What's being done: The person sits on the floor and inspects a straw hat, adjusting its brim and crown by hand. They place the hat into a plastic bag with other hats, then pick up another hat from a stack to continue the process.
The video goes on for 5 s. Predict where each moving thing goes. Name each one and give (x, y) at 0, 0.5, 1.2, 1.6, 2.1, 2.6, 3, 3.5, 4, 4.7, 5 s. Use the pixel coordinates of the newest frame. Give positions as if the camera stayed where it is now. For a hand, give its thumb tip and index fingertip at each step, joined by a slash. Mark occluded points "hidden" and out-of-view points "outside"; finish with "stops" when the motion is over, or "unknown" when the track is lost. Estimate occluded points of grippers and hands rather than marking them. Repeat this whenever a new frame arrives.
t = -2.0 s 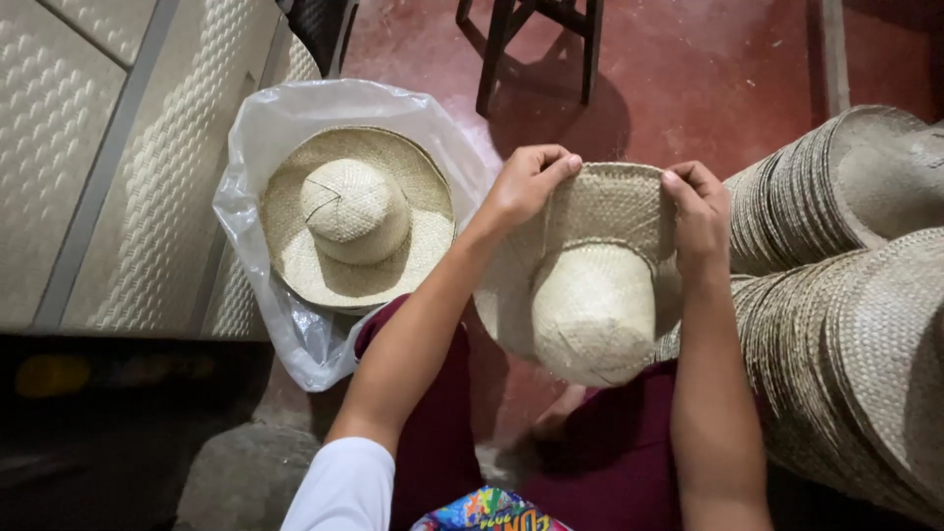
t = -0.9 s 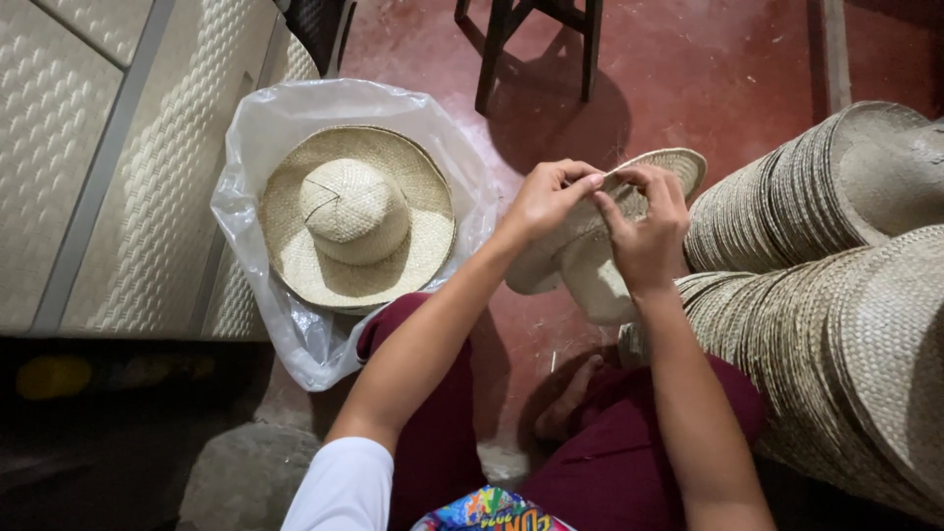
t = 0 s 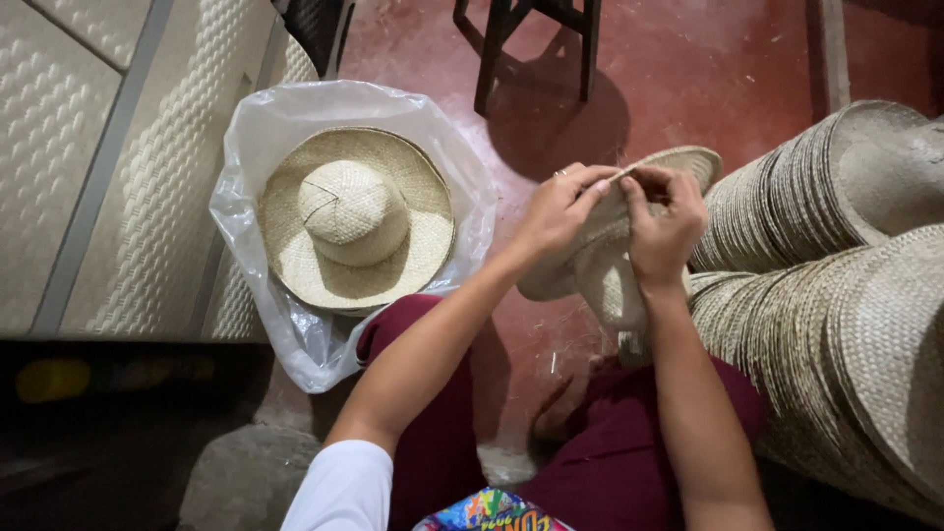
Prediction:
woven straw hat: (611, 243) (592, 245) (595, 268) (592, 249) (586, 273) (573, 276) (576, 283) (571, 271) stops
left hand: (607, 186)/(623, 173) (608, 186)/(608, 185) (593, 174)/(598, 183) (561, 171)/(573, 166) (575, 203)/(593, 193) (585, 192)/(584, 180) (582, 177)/(585, 177) (574, 184)/(576, 190) (590, 193)/(595, 195) (585, 198)/(594, 193) (595, 206)/(600, 196)
right hand: (619, 177)/(637, 172) (614, 186)/(613, 188) (627, 199)/(649, 149) (698, 170)/(690, 173) (655, 173)/(653, 176) (628, 180)/(625, 189) (650, 171)/(640, 183) (645, 179)/(639, 187) (587, 213)/(596, 179) (629, 176)/(626, 182) (596, 198)/(604, 185)

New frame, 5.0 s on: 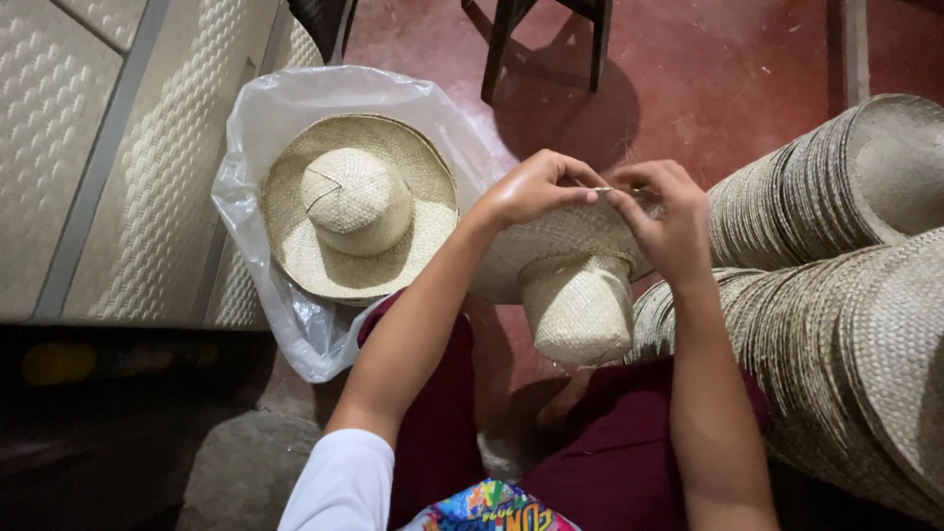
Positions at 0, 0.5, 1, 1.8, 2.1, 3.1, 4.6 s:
left hand: (606, 200)/(611, 189) (608, 209)/(617, 195) (616, 218)/(624, 205) (614, 216)/(623, 206) (609, 217)/(617, 205) (601, 183)/(603, 182) (586, 189)/(591, 192)
right hand: (606, 191)/(615, 178) (612, 198)/(615, 192) (642, 182)/(638, 184) (623, 192)/(627, 194) (630, 200)/(642, 179) (656, 175)/(646, 197) (726, 152)/(699, 182)

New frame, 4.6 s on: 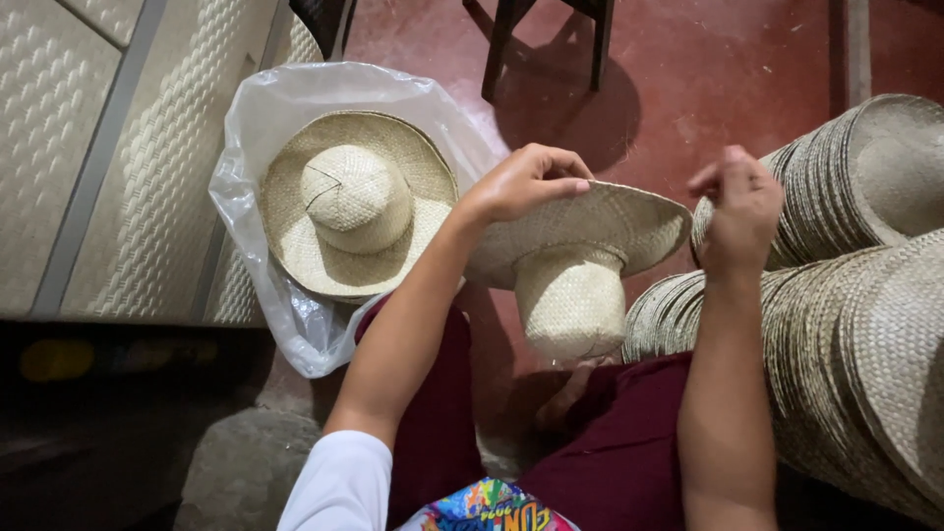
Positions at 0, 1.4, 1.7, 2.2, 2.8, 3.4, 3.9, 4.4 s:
woven straw hat: (572, 264) (583, 276) (590, 277) (580, 262) (587, 276) (599, 267) stops
left hand: (590, 188)/(595, 191) (579, 162)/(588, 175) (594, 176)/(597, 183) (591, 174)/(593, 174) (584, 164)/(586, 180) stops
right hand: (730, 152)/(703, 182) (674, 173)/(662, 187) (634, 178)/(628, 165) (640, 177)/(645, 159) (667, 163)/(654, 182) (637, 192)/(637, 187) (677, 177)/(673, 181) (643, 193)/(650, 190)

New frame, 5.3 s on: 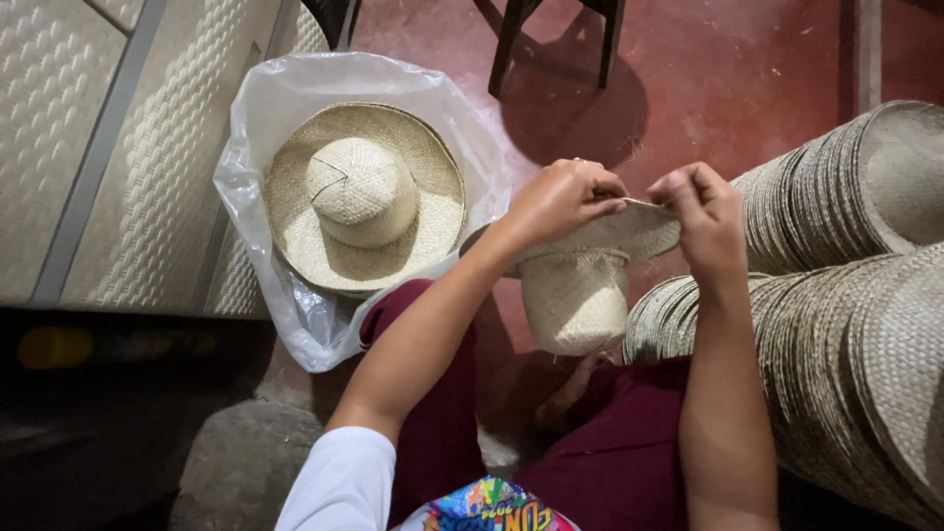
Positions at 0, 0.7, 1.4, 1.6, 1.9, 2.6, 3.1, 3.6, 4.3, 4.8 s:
woven straw hat: (574, 265) (575, 267) (569, 270) (580, 266) (577, 266) (574, 264) (577, 264) (588, 256) (598, 258) (614, 270)
left hand: (623, 211)/(624, 205) (620, 216)/(623, 206) (612, 213)/(619, 204) (621, 212)/(628, 200) (627, 211)/(630, 203) (625, 206)/(625, 202) (624, 210)/(625, 201) (630, 189)/(630, 172) (626, 195)/(627, 176) (620, 187)/(618, 201)
right hand: (663, 177)/(651, 190) (677, 180)/(662, 192) (685, 182)/(672, 190) (669, 185)/(666, 196) (642, 207)/(646, 196) (742, 162)/(730, 179) (626, 200)/(630, 194) (652, 185)/(659, 184) (680, 180)/(677, 186) (635, 221)/(645, 184)

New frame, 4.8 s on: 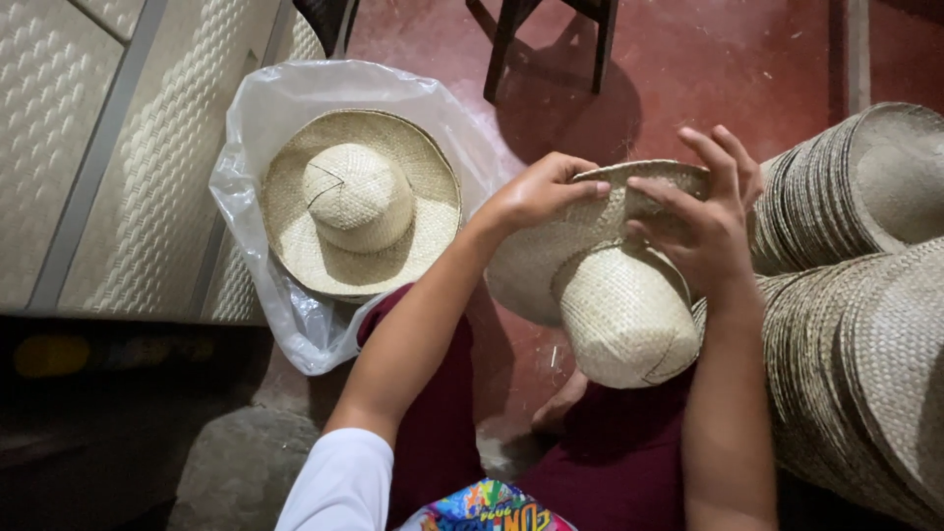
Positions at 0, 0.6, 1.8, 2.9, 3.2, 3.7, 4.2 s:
woven straw hat: (608, 271) (608, 269) (587, 254) (625, 236) (621, 196) (627, 196) (634, 187)
left hand: (612, 189)/(611, 203) (612, 197)/(605, 213) (612, 178)/(609, 169) (595, 153)/(593, 165) (582, 139)/(586, 150) (576, 134)/(587, 144) (526, 104)/(602, 113)
right hand: (627, 223)/(637, 186) (720, 178)/(719, 190) (664, 184)/(662, 184) (682, 169)/(704, 138) (683, 194)/(704, 149) (640, 253)/(690, 137) (679, 252)/(741, 136)

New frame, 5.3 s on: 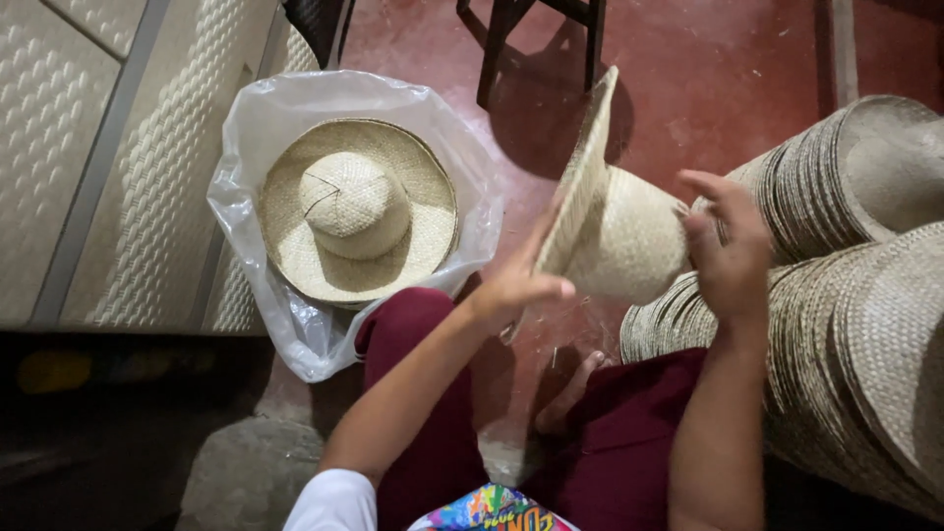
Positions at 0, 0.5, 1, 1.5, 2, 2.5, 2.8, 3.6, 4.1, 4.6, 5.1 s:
woven straw hat: (608, 221) (602, 242) (591, 247) (592, 244) (577, 235) (616, 232) (603, 249) (588, 224) (599, 231) (612, 226) (619, 230)
left hand: (573, 286)/(563, 192) (565, 293)/(569, 217) (544, 297)/(555, 261) (562, 285)/(572, 222) (530, 274)/(556, 221) (533, 323)/(566, 267) (533, 282)/(552, 280) (555, 288)/(552, 205) (563, 301)/(574, 224) (561, 314)/(569, 226) (563, 329)/(559, 229)
right hand: (688, 209)/(683, 175) (718, 226)/(697, 264) (632, 250)/(642, 252) (619, 262)/(627, 254) (723, 250)/(719, 231) (742, 257)/(720, 182) (676, 303)/(681, 211) (749, 214)/(719, 240) (642, 232)/(655, 233) (660, 262)/(687, 209) (707, 220)/(714, 187)

